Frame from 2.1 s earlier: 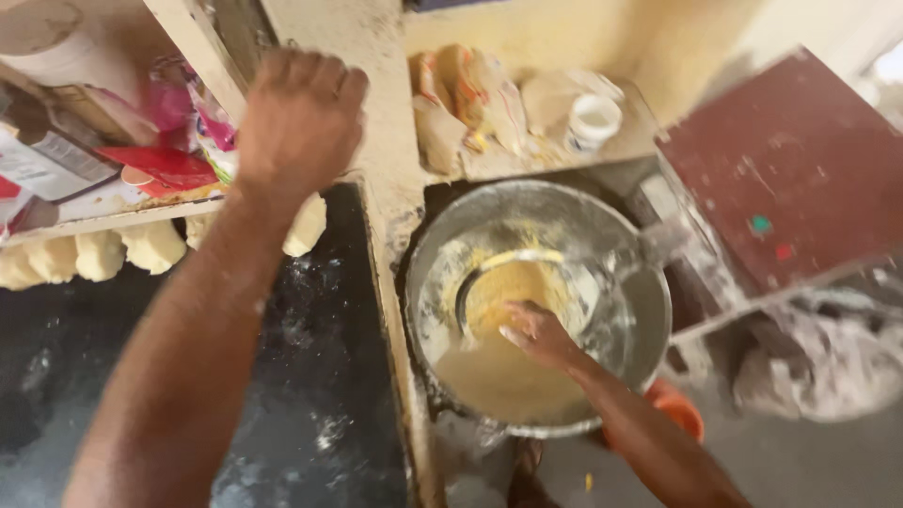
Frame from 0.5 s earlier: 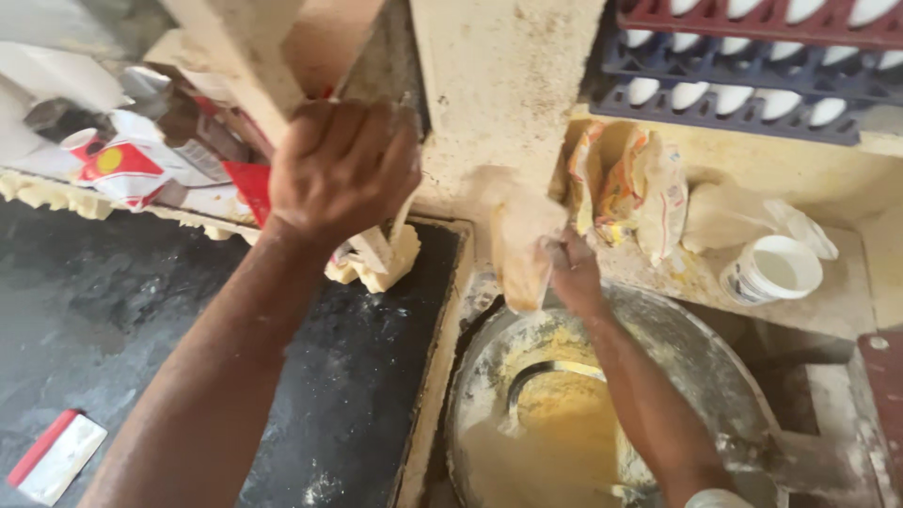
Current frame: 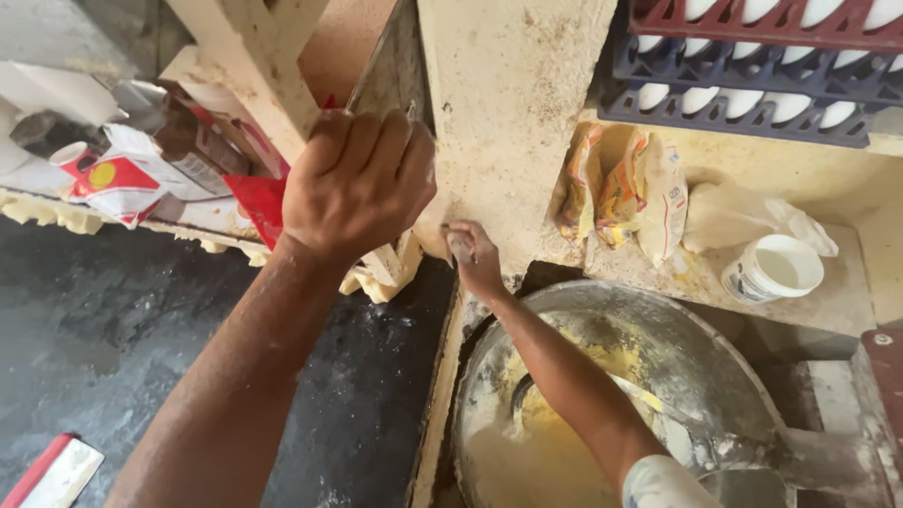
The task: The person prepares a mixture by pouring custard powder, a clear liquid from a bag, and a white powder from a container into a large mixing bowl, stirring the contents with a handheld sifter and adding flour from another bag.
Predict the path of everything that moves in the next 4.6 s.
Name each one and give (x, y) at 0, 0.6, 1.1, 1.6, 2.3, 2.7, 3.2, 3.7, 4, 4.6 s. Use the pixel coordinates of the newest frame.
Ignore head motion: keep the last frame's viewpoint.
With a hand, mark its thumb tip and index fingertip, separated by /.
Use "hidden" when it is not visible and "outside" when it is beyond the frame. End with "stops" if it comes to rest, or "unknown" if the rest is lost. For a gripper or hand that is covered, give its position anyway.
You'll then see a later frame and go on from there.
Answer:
clear pouch of yellow-brown liquid: hidden hidden hidden (591, 257) outside outside outside outside outside outside
left hand: (403, 139)/(392, 140) (403, 140)/(392, 134) (395, 139)/(385, 129) (395, 137)/(380, 153) outside outside outside outside outside outside
right hand: (456, 240)/(453, 226) (559, 202)/(572, 167) (559, 191)/(561, 183) (629, 270)/(629, 273) outside outside outside outside outside outside

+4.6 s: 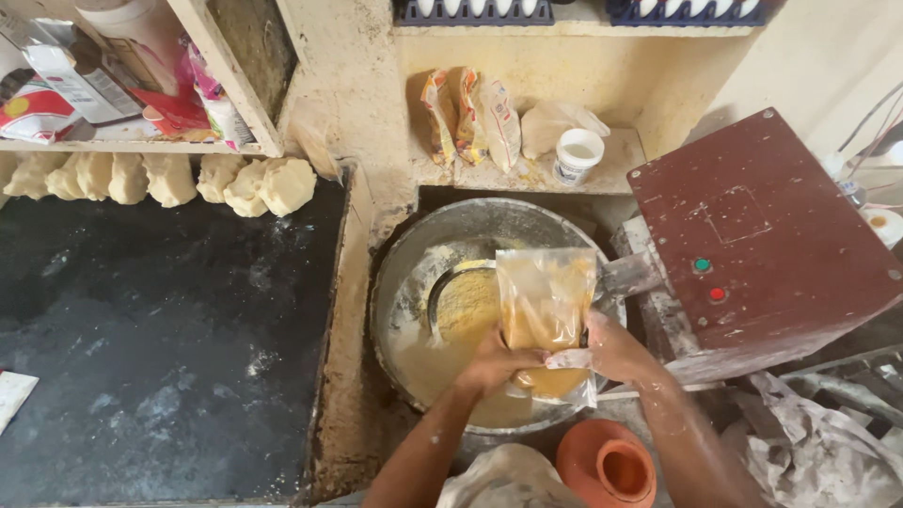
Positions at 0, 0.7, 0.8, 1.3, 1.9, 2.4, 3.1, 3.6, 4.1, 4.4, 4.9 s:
clear pouch of yellow-brown liquid: (546, 319) (528, 348) (526, 352) (534, 349) (533, 356) (536, 367) (524, 380) (516, 384) (513, 387) (513, 387) (524, 373)
left hand: (543, 358)/(525, 324) (527, 367)/(538, 351) (527, 358)/(541, 356) (525, 333)/(532, 343) (530, 334)/(538, 343) (536, 363)/(544, 358) (514, 355)/(525, 365) (511, 357)/(523, 363) (503, 351)/(518, 372) (505, 349)/(520, 369) (520, 355)/(537, 373)
right hand: (554, 363)/(549, 315) (519, 327)/(518, 287) (518, 332)/(512, 293) (524, 330)/(529, 313) (526, 329)/(541, 319) (537, 338)/(538, 330) (528, 353)/(524, 353) (515, 354)/(517, 360) (522, 362)/(519, 362) (521, 359)/(520, 360) (524, 344)/(527, 349)

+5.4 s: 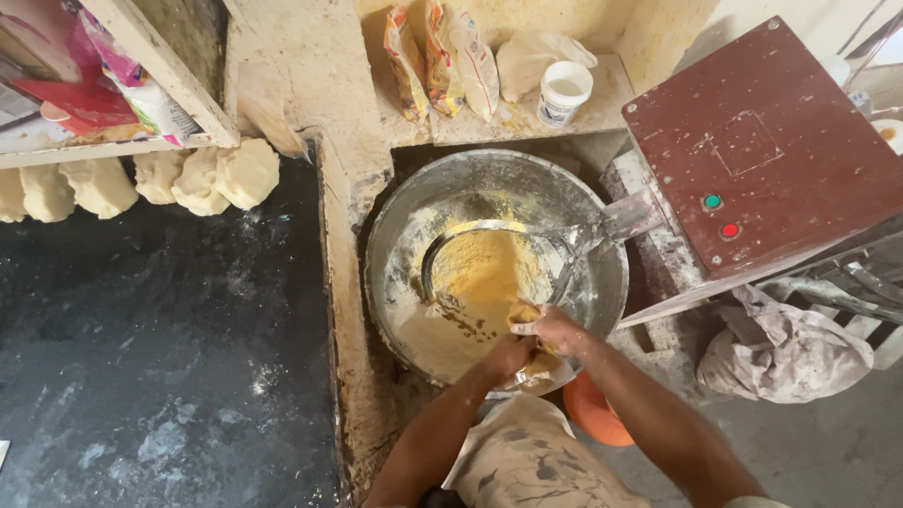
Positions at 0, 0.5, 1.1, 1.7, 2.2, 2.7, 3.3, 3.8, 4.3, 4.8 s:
clear pouch of yellow-brown liquid: (533, 353) (534, 356) (528, 352) (518, 355) (521, 355) (525, 351) (528, 356) (524, 285) (539, 279) (537, 292)
left hand: (534, 339)/(540, 350) (533, 337)/(540, 345) (522, 318)/(523, 319) (514, 327)/(520, 333) (514, 327)/(516, 334) (520, 316)/(523, 328) (527, 320)/(526, 326) (523, 270)/(517, 266) (532, 292)/(526, 276) (520, 284)/(517, 286)
right hand: (514, 329)/(516, 304) (510, 321)/(520, 322) (521, 313)/(522, 308) (509, 319)/(517, 327) (513, 318)/(522, 321) (531, 303)/(524, 314) (524, 307)/(530, 302) (554, 279)/(559, 261) (548, 257)/(543, 221) (547, 276)/(544, 271)

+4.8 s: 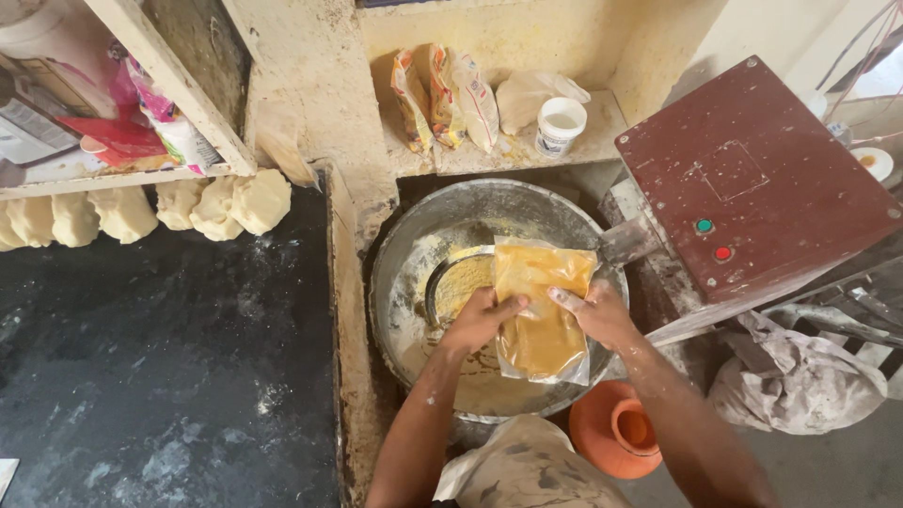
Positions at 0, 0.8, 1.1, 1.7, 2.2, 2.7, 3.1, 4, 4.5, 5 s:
clear pouch of yellow-brown liquid: (543, 310) (531, 326) (530, 358) (528, 371) (536, 378) (537, 376) (540, 375) (489, 308) (413, 168) (400, 113)
left hand: (526, 302)/(523, 305) (524, 331)/(520, 319) (530, 341)/(534, 337) (523, 338)/(519, 357) (531, 335)/(539, 350) (524, 338)/(521, 348) (524, 336)/(524, 345) (321, 192)/(309, 182) outside outside
right hand: (552, 295)/(549, 291) (553, 329)/(550, 293) (544, 342)/(535, 308) (539, 344)/(541, 337) (534, 334)/(535, 339) (532, 337)/(534, 332) (527, 330)/(526, 333) (486, 292)/(489, 294) (418, 145)/(420, 148) (418, 113)/(417, 104)

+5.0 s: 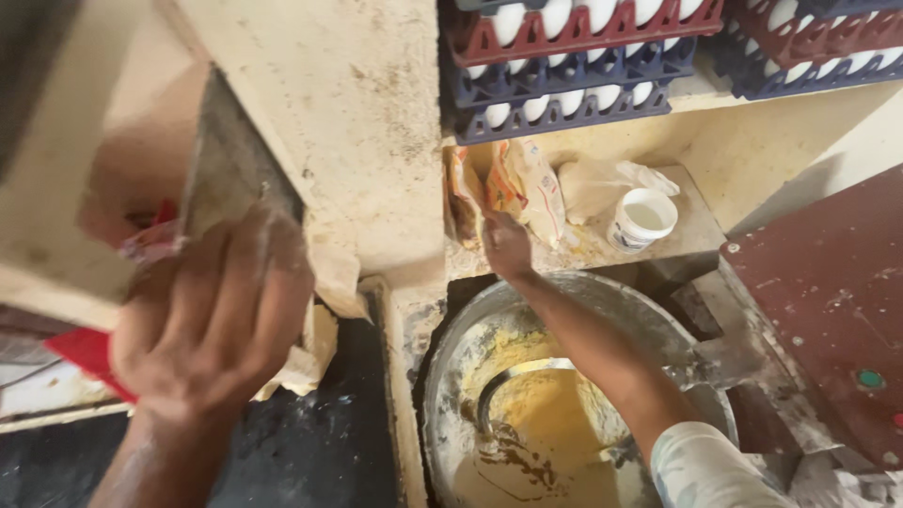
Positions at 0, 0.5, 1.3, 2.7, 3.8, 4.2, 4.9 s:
clear pouch of yellow-brown liquid: (463, 212) (450, 199) stops
plastic bag of white powder: (540, 193) (543, 181) (576, 195) (746, 490) (711, 496) (699, 486) (692, 480)
left hand: (288, 221)/(270, 218) (291, 262)/(273, 243) (288, 235)/(260, 221) outside outside/(734, 507) (658, 495)/(710, 485) (657, 482)/(706, 481)
right hand: (489, 222)/(488, 211) (533, 207)/(551, 171) (619, 162)/(604, 141) (749, 436)/(732, 431) (697, 449)/(685, 454) (698, 452)/(684, 451) (695, 443)/(681, 438)

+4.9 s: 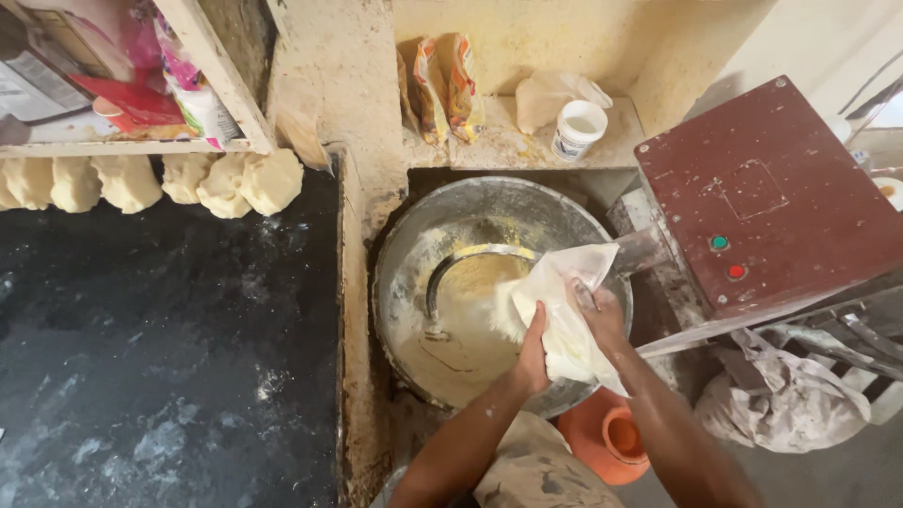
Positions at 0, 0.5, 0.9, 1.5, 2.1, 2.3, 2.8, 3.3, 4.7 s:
plastic bag of white powder: (567, 313) (569, 317) (601, 327) (562, 353) (580, 340) (570, 334) (533, 263) (486, 109) (486, 109)
left hand: (535, 303)/(575, 308) (535, 305)/(574, 312) (570, 328)/(575, 306) (549, 336)/(564, 342) (545, 332)/(543, 314) (525, 319)/(515, 292) (436, 335)/(435, 333) (421, 347)/(417, 340) outside
right hand: (572, 284)/(566, 287) (573, 285)/(569, 293) (630, 311)/(620, 307) (566, 320)/(559, 313) (612, 330)/(604, 323) (599, 341)/(594, 327) (541, 231)/(545, 228) (482, 182)/(483, 162) outside/(128, 494)

